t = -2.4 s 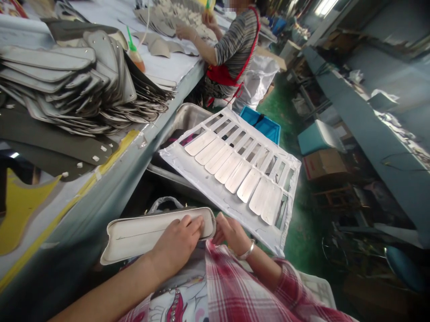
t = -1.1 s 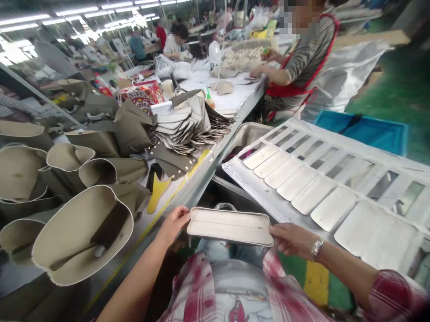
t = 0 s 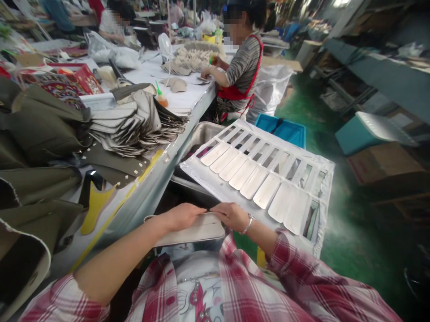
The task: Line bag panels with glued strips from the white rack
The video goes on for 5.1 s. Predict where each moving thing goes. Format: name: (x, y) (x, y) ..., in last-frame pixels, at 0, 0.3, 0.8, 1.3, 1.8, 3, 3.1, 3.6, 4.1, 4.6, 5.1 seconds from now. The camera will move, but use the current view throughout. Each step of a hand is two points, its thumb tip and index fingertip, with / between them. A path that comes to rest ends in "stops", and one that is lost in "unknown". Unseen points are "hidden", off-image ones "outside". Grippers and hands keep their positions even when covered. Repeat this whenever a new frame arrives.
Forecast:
olive bag with white base panel: (188, 231) (186, 230) (182, 226) (176, 227) (185, 224) (178, 229) (178, 228) (178, 222) (177, 221) (175, 219) (171, 219)
left hand: (199, 217)/(208, 213) (197, 224)/(208, 213) (161, 220)/(177, 214) (140, 225)/(155, 216) (157, 224)/(169, 218) (198, 235)/(198, 238) (198, 234)/(198, 237) (196, 227)/(197, 228) (180, 228)/(179, 232) (176, 227)/(176, 229) (148, 233)/(147, 236)
right hand: (214, 214)/(208, 215) (210, 211)/(210, 216) (195, 213)/(189, 212) (156, 216)/(150, 217) (191, 211)/(184, 209) (212, 234)/(218, 252) (212, 230)/(211, 249) (200, 223)/(195, 240) (195, 224)/(189, 239) (179, 225)/(177, 243) (166, 226)/(162, 243)

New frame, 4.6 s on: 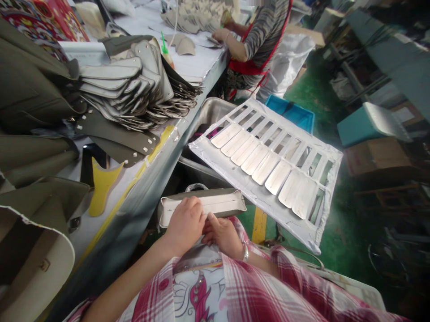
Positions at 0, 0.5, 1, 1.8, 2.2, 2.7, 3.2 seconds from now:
olive bag with white base panel: (203, 205) (199, 205) (198, 205) (212, 226) (224, 222) (220, 199) (214, 193)
yellow forked plastic scraper: (103, 186) (103, 186) (103, 186) (202, 210) (278, 201) (253, 200) (248, 196)
left hand: (202, 213)/(202, 215) (172, 218)/(172, 222) (154, 224)/(151, 216) (201, 236)/(187, 223) (242, 195)/(241, 194) (237, 195)/(247, 195) (234, 193)/(244, 196)
right hand: (207, 211)/(204, 229) (190, 212)/(186, 229) (169, 217)/(162, 235) (212, 244)/(204, 232) (283, 206)/(271, 198) (246, 184)/(251, 194) (236, 181)/(240, 190)

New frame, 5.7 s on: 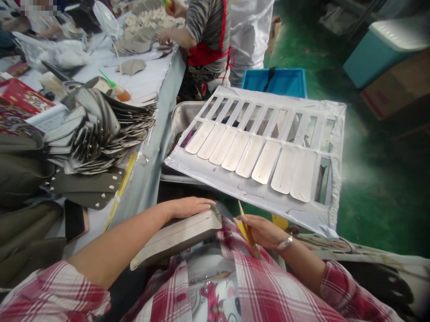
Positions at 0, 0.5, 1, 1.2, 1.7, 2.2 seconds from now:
olive bag with white base panel: (178, 237) (174, 234) (171, 229) (169, 224) (164, 218) (160, 227)
yellow forked plastic scraper: (245, 231) (249, 241) (229, 226) (225, 223) (216, 218) hidden
left hand: (211, 207)/(216, 205) (213, 236)/(212, 199) (207, 231)/(213, 195) (207, 231)/(210, 194) (210, 235)/(202, 195) (205, 234)/(202, 196)
right hand: (241, 218)/(235, 224) (242, 236)/(242, 233) (224, 229)/(224, 224) (221, 225)/(221, 221) (216, 224)/(217, 221) unknown

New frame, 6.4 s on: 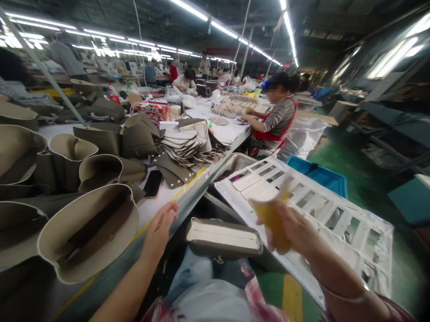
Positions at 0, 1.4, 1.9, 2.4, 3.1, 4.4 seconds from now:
olive bag with white base panel: (224, 238) hidden (223, 221) (225, 225) (224, 227) (228, 216)
yellow forked plastic scraper: (274, 219) (196, 209) (197, 210) (205, 214) (243, 222) (195, 251)
right hand: (277, 209)/(263, 234) (183, 215)/(190, 214) (186, 218)/(191, 216) (191, 214)/(197, 216) (239, 216)/(241, 222) (196, 239)/(191, 251)

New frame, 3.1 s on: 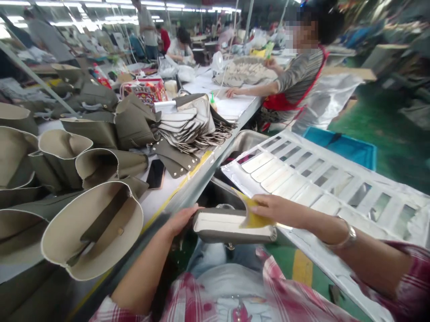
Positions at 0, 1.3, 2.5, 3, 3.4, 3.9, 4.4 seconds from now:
olive bag with white base panel: (233, 225) (237, 212) (292, 243) (257, 224) (253, 217) (258, 222) (252, 217)
yellow forked plastic scraper: (255, 215) (203, 245) (244, 256) (300, 193) (277, 188) (315, 202) hidden
left hand: (198, 205)/(206, 210) (194, 205)/(205, 207) (229, 218)/(225, 202) (275, 246)/(269, 214) (278, 243)/(269, 215) stops
right hand: (251, 208)/(253, 214) (203, 233)/(199, 244) (250, 239)/(246, 250) (291, 191)/(286, 189) (269, 191)/(267, 192) (299, 197)/(294, 198) unknown

